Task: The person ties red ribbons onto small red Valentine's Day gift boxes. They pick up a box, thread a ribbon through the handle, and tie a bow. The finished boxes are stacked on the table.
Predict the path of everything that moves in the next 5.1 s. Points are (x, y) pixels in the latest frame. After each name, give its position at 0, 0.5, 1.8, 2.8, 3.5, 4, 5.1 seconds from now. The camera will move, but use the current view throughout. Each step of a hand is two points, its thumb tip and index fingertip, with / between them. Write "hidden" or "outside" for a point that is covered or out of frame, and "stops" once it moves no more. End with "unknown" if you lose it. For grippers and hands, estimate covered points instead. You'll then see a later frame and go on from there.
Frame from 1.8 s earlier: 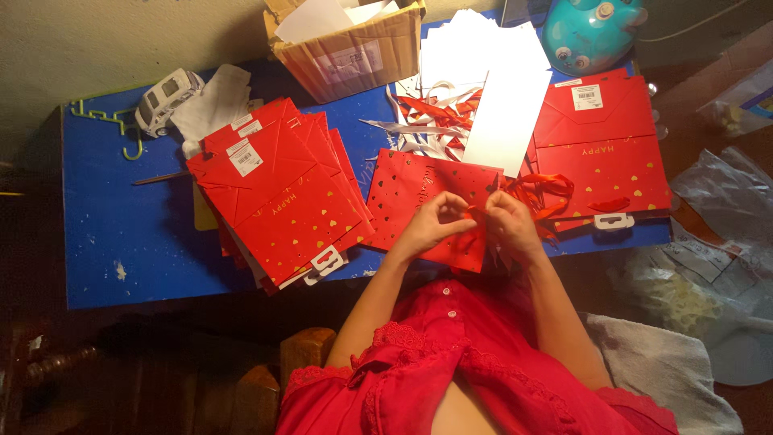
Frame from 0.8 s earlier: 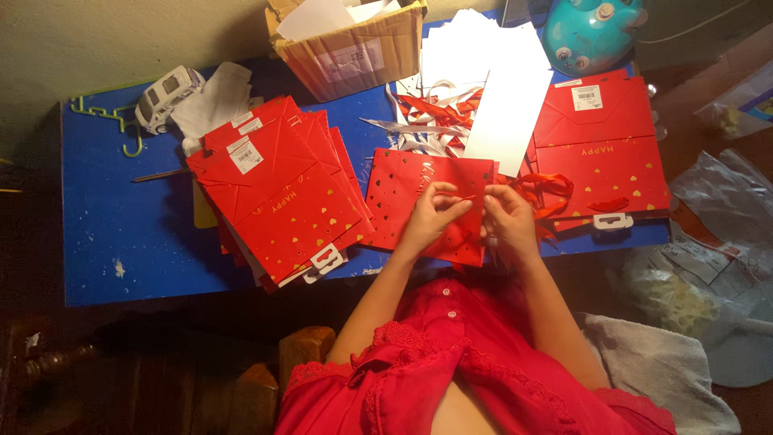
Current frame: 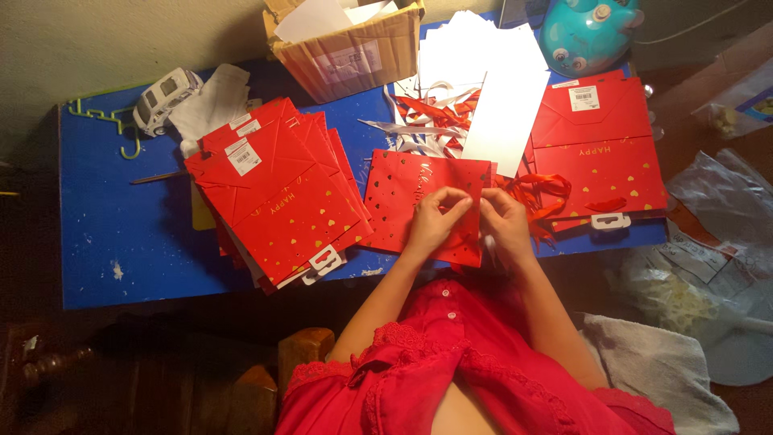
red satin ribbon: (466, 203) (456, 216) (459, 214) (455, 199) (452, 191) (461, 194) (454, 194)
left hand: (466, 202)/(464, 197) (444, 194)/(450, 201) (460, 205)/(459, 205) (454, 189)/(448, 183) (469, 195)/(453, 180) (476, 197)/(465, 184) (473, 197)/(456, 191)

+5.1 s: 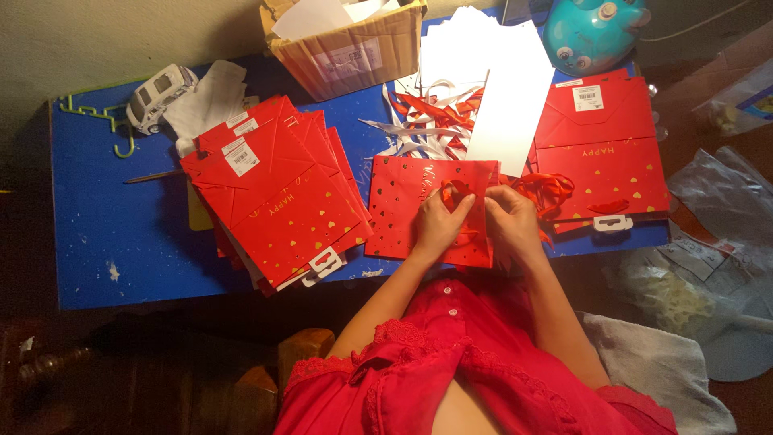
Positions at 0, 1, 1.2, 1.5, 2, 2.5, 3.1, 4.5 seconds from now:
red satin ribbon: (454, 193) (449, 196) (421, 193) (409, 187) (410, 186) (414, 182) (414, 184) (417, 192)
left hand: (473, 196)/(456, 190) (468, 195)/(467, 194) (435, 182)/(420, 165) (469, 224)/(461, 206) (457, 223)/(456, 211) (469, 232)/(455, 221) (466, 228)/(452, 230) (461, 224)/(447, 229)
right hand: (486, 200)/(481, 196) (487, 198)/(485, 196) (490, 197)/(486, 195) (488, 195)/(482, 190) (477, 218)/(470, 208) (473, 224)/(468, 213) (470, 228)/(470, 222) (478, 218)/(480, 217)

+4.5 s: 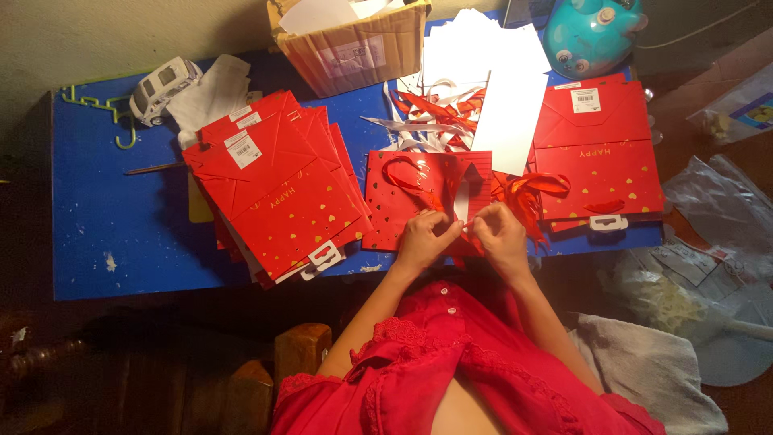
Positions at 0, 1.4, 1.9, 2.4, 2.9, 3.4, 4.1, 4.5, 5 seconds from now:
red satin ribbon: (417, 191) (418, 192) (423, 194) (426, 197) (426, 200) (432, 206) hidden hidden (475, 228)
right hand: (477, 217)/(478, 216) (480, 216)/(479, 206) (475, 223)/(474, 223) (468, 232)/(470, 226) (466, 233)/(467, 225) (465, 231)/(466, 221) (484, 225)/(481, 210) (477, 229)/(477, 222) (481, 236)/(476, 216)

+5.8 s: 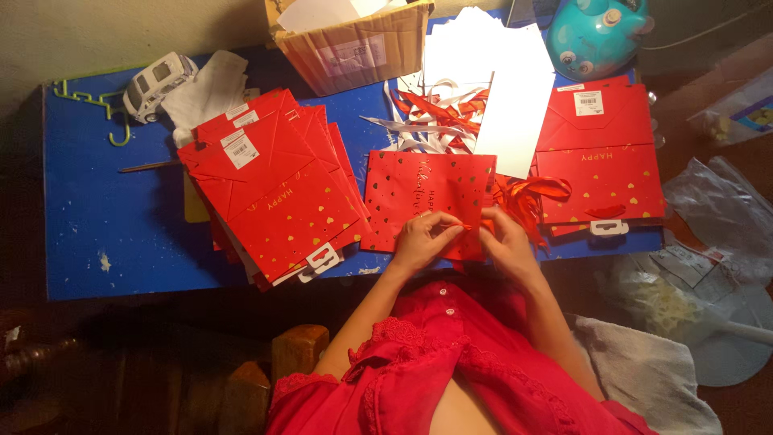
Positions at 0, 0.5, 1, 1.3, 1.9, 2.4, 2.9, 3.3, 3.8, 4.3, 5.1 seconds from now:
red Valentine's gift bag with gold hearts: (428, 204) (428, 204) (427, 203) (428, 204) (429, 205) (428, 204) (428, 206) (429, 205) (423, 200) (404, 181) (440, 189)
red satin ribbon: (484, 225) (486, 231) (483, 230) (486, 233) (492, 230) (491, 233) (490, 232) (491, 233) (532, 205) (510, 148) (510, 148)
left hand: (460, 229)/(457, 225) (455, 228)/(454, 222) (459, 230)/(461, 223) (459, 235)/(459, 228) (468, 231)/(468, 224) (469, 230)/(467, 225) (466, 230)/(462, 226) (475, 229)/(466, 222) (448, 212)/(438, 183) (385, 213)/(368, 195) (395, 237)/(386, 211)
right hand: (479, 230)/(475, 217) (479, 229)/(482, 227) (477, 235)/(473, 216) (481, 232)/(479, 223) (483, 231)/(483, 221) (480, 234)/(478, 220) (480, 236)/(476, 221) (482, 232)/(481, 221) (519, 206)/(522, 191) (451, 191)/(452, 153) (484, 182)/(470, 178)

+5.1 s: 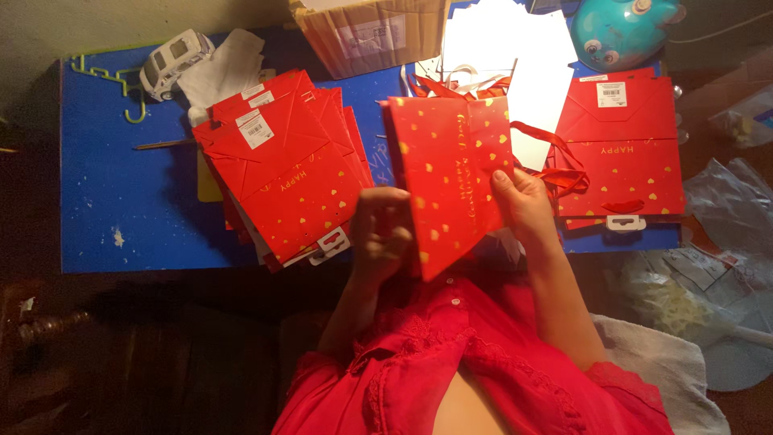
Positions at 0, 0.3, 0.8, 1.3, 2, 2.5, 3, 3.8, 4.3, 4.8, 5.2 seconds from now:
red Valentine's gift bag with gold hearts: (453, 179) (482, 177) (536, 170) (444, 154) (295, 161) stops
red Valentine's gift bag with white hang tab: (620, 146) (620, 146) (620, 146) (620, 146) (620, 146) (620, 146) (620, 146) (634, 146) (551, 148) (491, 165) (485, 168)
left hand: (407, 224)/(399, 197) (477, 226)/(471, 198) (460, 210)/(447, 185) (388, 199)/(369, 153) (339, 227)/(281, 231) (487, 433)/outside (496, 387)/(517, 425) (518, 186)/(507, 159) (485, 160)/(452, 114) (439, 179)/(430, 159) (434, 191)/(422, 171)
right hand: (498, 173)/(484, 169) (510, 155)/(493, 152) (525, 168)/(501, 154) (485, 180)/(489, 147) (376, 186)/(364, 156) (484, 183)/(476, 163) (637, 202)/(680, 195) (722, 200)/(722, 202) (636, 186)/(650, 180) (524, 176)/(525, 170) (498, 184)/(503, 187)

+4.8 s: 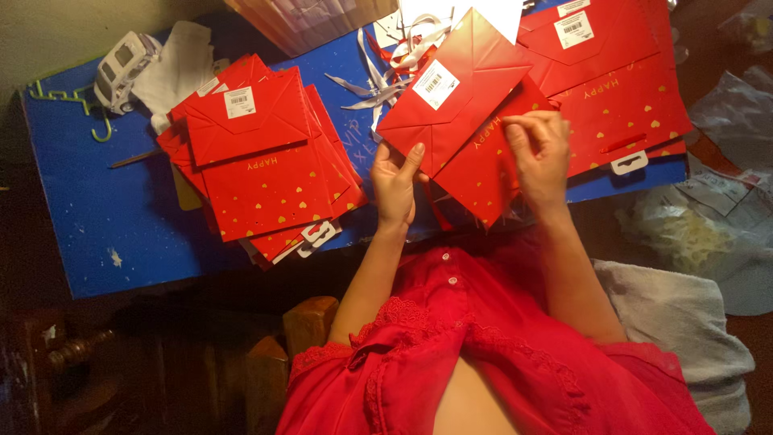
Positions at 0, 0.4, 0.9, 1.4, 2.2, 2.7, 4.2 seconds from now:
red Valentine's gift bag with white hang tab: (473, 121) (468, 125) (490, 131) (452, 125) (455, 123) (451, 112) (451, 109)
left hand: (420, 146)/(408, 126) (417, 160)/(402, 140) (430, 162)/(414, 144) (396, 151)/(381, 134) (451, 169)/(440, 140) (480, 188)/(466, 140) (388, 97)/(387, 81)
right hand: (510, 127)/(510, 121) (482, 141)/(488, 143) (544, 176)/(547, 181) (668, 209)/(662, 216) (672, 183)/(673, 186) (520, 154)/(521, 154) (416, 135)/(413, 122)

